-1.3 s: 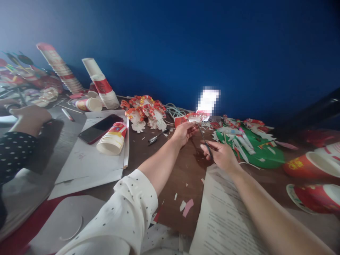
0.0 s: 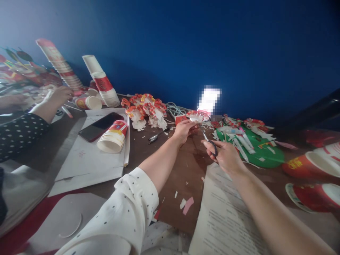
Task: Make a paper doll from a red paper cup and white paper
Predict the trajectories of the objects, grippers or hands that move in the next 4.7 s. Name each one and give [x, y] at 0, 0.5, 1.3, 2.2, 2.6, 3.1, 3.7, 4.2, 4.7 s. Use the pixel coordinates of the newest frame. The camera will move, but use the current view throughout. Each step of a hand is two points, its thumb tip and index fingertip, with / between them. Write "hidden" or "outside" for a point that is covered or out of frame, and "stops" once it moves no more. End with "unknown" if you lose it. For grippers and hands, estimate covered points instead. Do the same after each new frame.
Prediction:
red and white paper cup cutout: [197, 116] [198, 117] [196, 116] [195, 116] [191, 117] [206, 120] [213, 121] [213, 124] [213, 124]
black-handled scissors: [209, 143] [213, 141] [208, 142] [208, 144] [206, 149] [204, 154] stops
left hand: [198, 121]/[196, 122] [198, 121]/[197, 122] [196, 121]/[197, 121] [193, 119]/[194, 121] [192, 119]/[193, 120] [206, 125]/[204, 127] [205, 127]/[204, 127] [209, 128]/[205, 130] [209, 129]/[205, 130]
right hand: [204, 142]/[203, 147] [209, 140]/[205, 142] [204, 143]/[201, 142] [210, 151]/[209, 145] [210, 155]/[208, 151] [205, 128]/[205, 127] [211, 129]/[214, 131] [210, 129]/[209, 134] [209, 130]/[209, 129]

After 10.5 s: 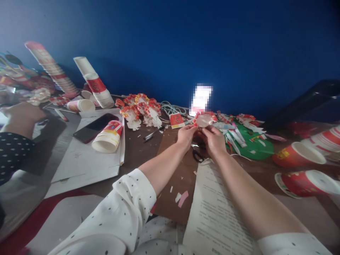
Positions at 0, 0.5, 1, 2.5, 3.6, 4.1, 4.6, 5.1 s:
left hand: [199, 126]/[198, 126] [201, 126]/[198, 130] [201, 124]/[201, 127] [200, 126]/[200, 129] [201, 127]/[199, 129] [203, 128]/[201, 130] stops

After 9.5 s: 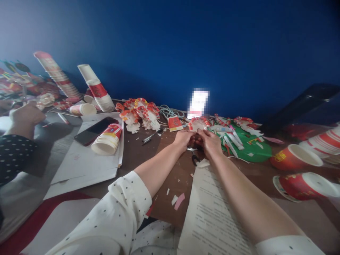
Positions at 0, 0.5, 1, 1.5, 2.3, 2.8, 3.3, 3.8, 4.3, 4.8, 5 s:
red and white paper cup cutout: [199, 125] [199, 125] [199, 125] [204, 127] [200, 130] [198, 132] [196, 132] stops
left hand: [197, 132]/[194, 133] [197, 132]/[194, 133] [197, 133]/[194, 133] [202, 132]/[199, 132] [193, 128]/[195, 122] [194, 129]/[195, 119] [194, 129]/[196, 124] [194, 129]/[196, 125] [193, 130]/[198, 126] [193, 132]/[201, 128] [193, 132]/[199, 129]
right hand: [198, 129]/[199, 132] [202, 127]/[206, 130] [203, 127]/[206, 129] [200, 130]/[202, 134] [193, 134]/[197, 134] [192, 136]/[194, 134] [192, 138]/[193, 136] stops

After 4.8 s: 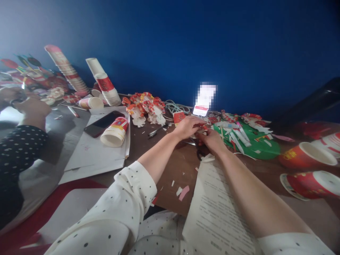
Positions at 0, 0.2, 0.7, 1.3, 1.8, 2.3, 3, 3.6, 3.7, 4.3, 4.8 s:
red and white paper cup cutout: [202, 130] [202, 129] [200, 129] [203, 125] [208, 122] [206, 121] [201, 124] [198, 123] [199, 124] [202, 126] [202, 127]
left hand: [199, 127]/[207, 123] [199, 127]/[206, 124] [198, 127]/[203, 124] [202, 121]/[200, 111] [203, 121]/[200, 121] [202, 123]/[196, 118] [195, 121]/[197, 117] [195, 124]/[192, 119] [195, 125]/[193, 120] [198, 127]/[196, 122] [199, 128]/[198, 120]
right hand: [196, 134]/[198, 134] [196, 134]/[197, 133] [196, 133]/[196, 133] [200, 128]/[203, 130] [205, 124]/[206, 130] [203, 125]/[205, 129] [199, 127]/[200, 129] [201, 123]/[207, 120] [203, 122]/[209, 118] [206, 124]/[207, 120] [207, 124]/[208, 118]

